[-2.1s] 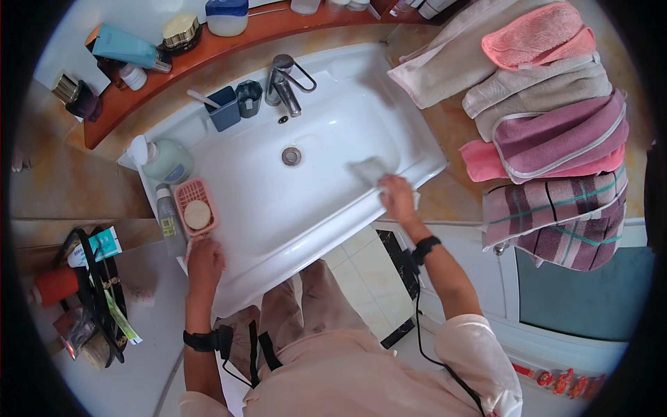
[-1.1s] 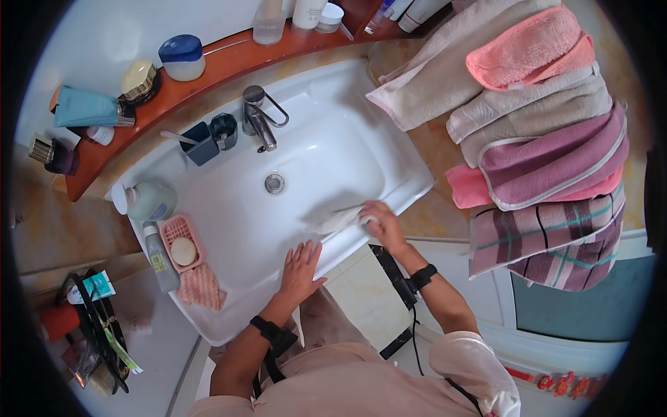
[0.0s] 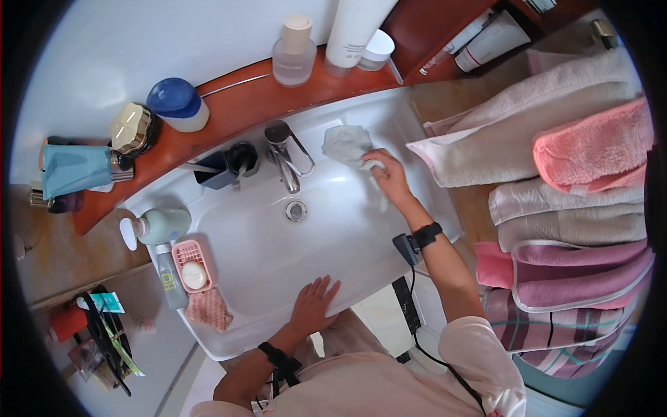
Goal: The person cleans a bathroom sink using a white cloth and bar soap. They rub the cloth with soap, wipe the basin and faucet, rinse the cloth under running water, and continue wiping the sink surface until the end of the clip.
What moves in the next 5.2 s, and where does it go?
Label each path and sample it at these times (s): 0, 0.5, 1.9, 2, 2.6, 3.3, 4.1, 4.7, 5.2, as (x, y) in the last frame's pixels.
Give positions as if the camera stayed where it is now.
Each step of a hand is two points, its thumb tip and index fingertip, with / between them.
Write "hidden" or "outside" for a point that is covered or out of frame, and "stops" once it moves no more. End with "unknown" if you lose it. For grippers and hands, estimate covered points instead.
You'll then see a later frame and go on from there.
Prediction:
white cloth: (352, 149) (310, 149) (355, 243) (356, 246) (347, 253) stops
left hand: (336, 313)/(338, 282) (338, 313)/(336, 281) (282, 257)/(272, 241) (278, 257)/(267, 239) (291, 248)/(278, 226) (297, 248)/(288, 227) (293, 293)/(292, 287) (279, 297)/(278, 292) (246, 311)/(242, 306)
right hand: (378, 168)/(368, 157) (327, 166)/(311, 150) (373, 252)/(365, 231) (374, 255)/(365, 235) (365, 268)/(356, 251) stops

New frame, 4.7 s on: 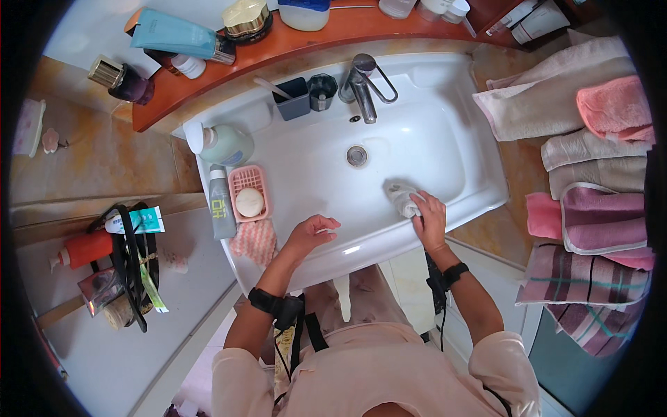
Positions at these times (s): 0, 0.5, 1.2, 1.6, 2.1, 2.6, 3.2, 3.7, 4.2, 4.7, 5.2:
white cloth: (405, 201) (404, 198) (375, 205) (365, 211) (330, 209) (327, 206) (352, 186) (361, 194) (350, 187) (340, 196) (340, 205)
left hand: (333, 236)/(334, 231) (299, 245)/(295, 239) (369, 227)/(350, 185) (359, 201)/(356, 191) (331, 214)/(318, 203) (325, 216)/(313, 209) (345, 195)/(344, 187) (352, 205)/(340, 175) (333, 197)/(331, 190) (339, 203)/(338, 197) (335, 218)/(335, 210)
right hand: (418, 216)/(414, 195) (419, 215)/(415, 195) (394, 203)/(394, 183) (380, 210)/(379, 192) (375, 182)/(372, 173) (359, 184)/(354, 169) (361, 173)/(357, 171) (371, 194)/(367, 179) (379, 193)/(379, 174) (346, 231)/(357, 190) (363, 221)/(357, 191)

